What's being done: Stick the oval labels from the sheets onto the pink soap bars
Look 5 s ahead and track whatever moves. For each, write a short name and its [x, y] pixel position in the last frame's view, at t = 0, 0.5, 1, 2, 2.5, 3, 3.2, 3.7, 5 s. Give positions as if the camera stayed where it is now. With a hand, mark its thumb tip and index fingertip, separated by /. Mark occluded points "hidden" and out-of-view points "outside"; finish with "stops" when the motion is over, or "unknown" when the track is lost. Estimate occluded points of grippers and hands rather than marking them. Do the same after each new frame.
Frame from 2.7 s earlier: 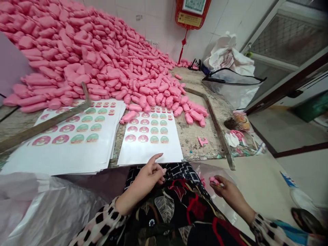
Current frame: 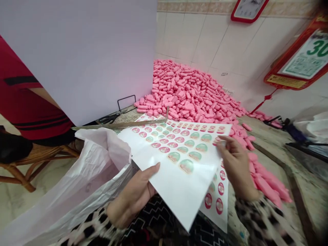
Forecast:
partly used label sheet: [182, 161] [160, 146] [150, 141] [151, 139] stops
pink soap bar: hidden hidden hidden [198, 151] [201, 155] [197, 176] [195, 188] [219, 182] [219, 172]
left hand: [161, 165]/[165, 159] [155, 162]/[158, 162] [151, 160]/[150, 161] [156, 166]/[154, 176] [184, 188]/[186, 181] [191, 181]/[189, 173] [201, 176]/[201, 174] [220, 188]/[219, 186] [224, 178]/[217, 170]
right hand: [218, 146]/[218, 139] [188, 138]/[188, 136] unknown

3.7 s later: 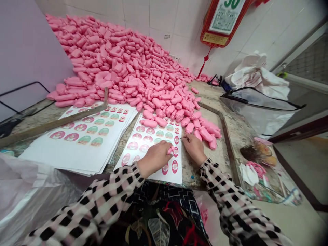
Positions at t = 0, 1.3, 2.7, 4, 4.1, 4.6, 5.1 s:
pink soap bar: [170, 150] [172, 140] [173, 140] [174, 140] [173, 140] [172, 140] [153, 153]
pink oval label: [176, 139] [176, 139] [176, 139] [176, 140] [176, 140] [180, 139] [160, 153]
left hand: [171, 155]/[170, 154] [177, 144]/[172, 139] [177, 144]/[172, 139] [177, 148]/[177, 137] [177, 148]/[177, 136] [177, 145]/[176, 134] [148, 136]/[165, 141]
right hand: [185, 138]/[183, 139] [183, 138]/[183, 139] [182, 138]/[183, 141] [180, 138]/[183, 141] [179, 138]/[183, 141] [184, 139]/[187, 141] [165, 153]/[169, 155]

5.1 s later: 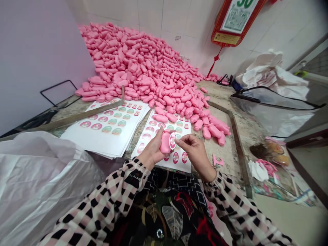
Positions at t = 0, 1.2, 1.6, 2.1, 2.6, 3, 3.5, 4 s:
pink oval label: [173, 141] [168, 144] stops
right hand: [178, 141]/[181, 143] [173, 144]/[177, 147] [172, 144]/[175, 147] [172, 143]/[175, 147] [172, 144]/[175, 147] [172, 145]/[174, 148] [171, 147]/[176, 146] [169, 148]/[176, 141]

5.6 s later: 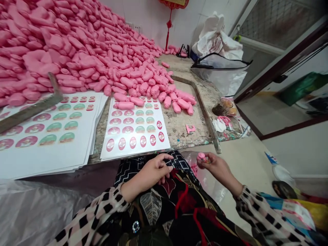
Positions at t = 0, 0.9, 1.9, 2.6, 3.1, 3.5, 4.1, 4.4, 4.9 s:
pink soap bar: [125, 105] [120, 107] [147, 141] [160, 138] stops
left hand: [173, 167]/[173, 161] [135, 169]/[136, 163] [154, 144]/[150, 144] [164, 144]/[162, 133] [164, 144]/[162, 133] [164, 144]/[162, 133] [164, 144]/[163, 132] [164, 145]/[163, 133] [165, 143]/[164, 131]

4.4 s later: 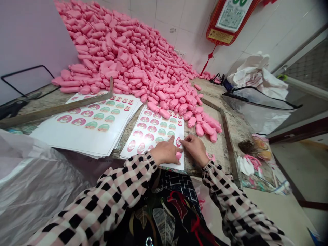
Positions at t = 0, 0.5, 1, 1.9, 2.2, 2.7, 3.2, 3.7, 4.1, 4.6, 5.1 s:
pink soap bar: [178, 156] [178, 154] [155, 150] [157, 154] [153, 163] [155, 154] [150, 156] [151, 158] stops
pink oval label: [178, 142] [183, 137] [160, 149] [164, 143] [160, 161] [160, 158] [155, 158] stops
left hand: [181, 165]/[181, 152] [182, 163]/[183, 150] [151, 135]/[161, 142] [159, 141]/[164, 149] [161, 150]/[162, 152] [154, 143]/[159, 145] [144, 135]/[156, 146] [147, 137]/[160, 147] stops
right hand: [181, 140]/[185, 144] [186, 136]/[191, 139] [165, 147]/[170, 150] [167, 145]/[169, 147] [164, 159]/[167, 159] [165, 157]/[167, 159] [161, 157]/[165, 159] [159, 157]/[162, 159] [158, 157]/[162, 159] [159, 157]/[162, 159] [158, 159]/[163, 162]

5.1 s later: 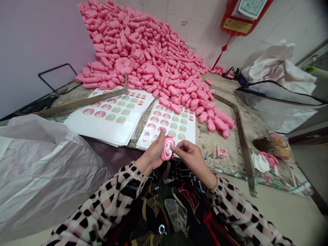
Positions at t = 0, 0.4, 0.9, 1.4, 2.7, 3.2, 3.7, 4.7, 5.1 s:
pink soap bar: [167, 148] [169, 146] [175, 147] [180, 148] hidden hidden hidden hidden hidden
pink soap bar: [176, 108] [176, 108] [176, 108] [176, 108] [176, 108] [174, 108] [179, 109] [179, 169] [169, 154]
pink oval label: [169, 149] [169, 146] [175, 145] [181, 145] hidden hidden hidden hidden hidden
left hand: [164, 129]/[174, 138] [177, 149]/[175, 142] [180, 159]/[178, 143] [179, 142]/[182, 138] unknown
right hand: [173, 148]/[177, 152] [175, 147]/[177, 152] [174, 149]/[181, 140] [180, 145]/[180, 144] [206, 172]/[202, 163] [178, 111]/[178, 107] [179, 114]/[181, 109] [189, 165]/[179, 161] [175, 154]/[173, 153]

